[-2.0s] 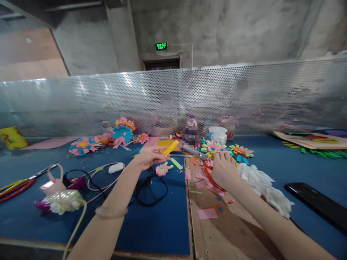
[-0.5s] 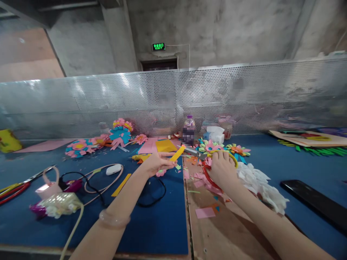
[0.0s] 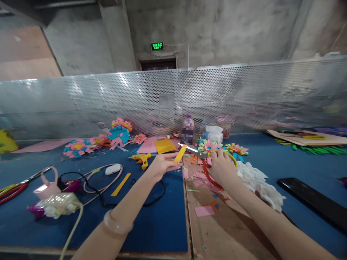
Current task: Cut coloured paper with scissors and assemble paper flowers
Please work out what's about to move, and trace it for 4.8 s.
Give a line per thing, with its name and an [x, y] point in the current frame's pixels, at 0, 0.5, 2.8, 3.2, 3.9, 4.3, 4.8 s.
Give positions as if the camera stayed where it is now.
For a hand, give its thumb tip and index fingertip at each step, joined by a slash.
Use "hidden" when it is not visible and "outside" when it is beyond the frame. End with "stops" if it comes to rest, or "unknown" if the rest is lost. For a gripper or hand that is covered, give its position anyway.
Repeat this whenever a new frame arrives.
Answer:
red and yellow handled scissors: [205, 160] [206, 160] [212, 153] [205, 158] [203, 166] stops
yellow paper sheet: [165, 146] [165, 146] [163, 141] [162, 135] [160, 119] [165, 120] [168, 122]
yellow paper strip: [181, 153] [177, 151] hidden hidden [120, 183] stops
left hand: [180, 165]/[179, 153] [175, 161]/[175, 150] [159, 137]/[159, 142] unknown
right hand: [207, 163]/[213, 156] [210, 161]/[213, 160] [203, 151]/[201, 157] [198, 163]/[198, 162] [196, 169]/[198, 169] [198, 168]/[198, 168] [199, 169]/[201, 169]

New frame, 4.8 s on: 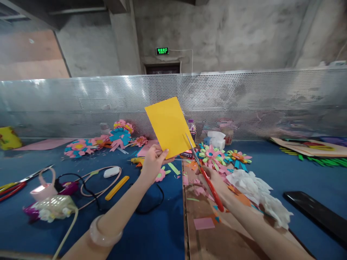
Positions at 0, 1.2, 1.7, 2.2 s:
left hand: [170, 150]/[165, 149] [170, 150]/[167, 149] [171, 150]/[168, 147] [166, 143]/[169, 143]

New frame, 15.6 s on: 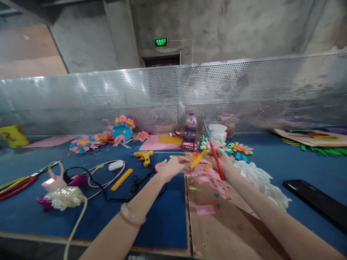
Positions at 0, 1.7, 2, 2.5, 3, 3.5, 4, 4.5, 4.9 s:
red and yellow handled scissors: [214, 152] [221, 148] [217, 150] [206, 159] [206, 159] [205, 158] [205, 158] [205, 159] [206, 166]
yellow paper strip: [198, 159] [201, 163] [184, 150] [169, 147] [172, 148] [176, 150] [178, 150] [178, 151] [136, 155]
left hand: [194, 163]/[194, 163] [196, 170]/[195, 169] [178, 157]/[178, 156] [163, 154]/[164, 153] [165, 155]/[167, 154] [171, 157]/[171, 156] [173, 157]/[173, 157] [174, 158]/[174, 158] [131, 161]/[130, 161]
right hand: [202, 156]/[209, 155] [208, 154]/[215, 155] [208, 148]/[211, 157] [207, 164]/[210, 159] [208, 165]/[211, 159] [204, 164]/[211, 159] [204, 163]/[211, 159] [206, 163]/[213, 163] [209, 167]/[215, 166]

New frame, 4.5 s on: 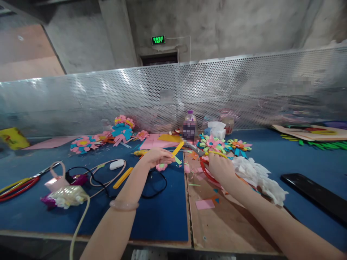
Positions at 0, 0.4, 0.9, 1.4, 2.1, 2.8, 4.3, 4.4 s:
red and yellow handled scissors: [204, 156] [206, 162] [205, 166] [202, 163] [204, 163] [205, 164] [201, 167] [201, 167]
yellow paper strip: [178, 149] [136, 153] [123, 179] [125, 178] [126, 178] stops
left hand: [174, 155]/[174, 155] [131, 160]/[131, 160] [122, 182]/[119, 184] [128, 178]/[122, 180] [129, 179]/[124, 183] [131, 177]/[128, 178] [162, 158]/[164, 158] [162, 158]/[164, 159]
right hand: [205, 160]/[212, 159] [208, 163]/[215, 163] [207, 169]/[215, 170] [201, 164]/[210, 164] [204, 165]/[211, 164] [204, 166]/[212, 167] [201, 168]/[206, 169] [201, 168]/[206, 169]

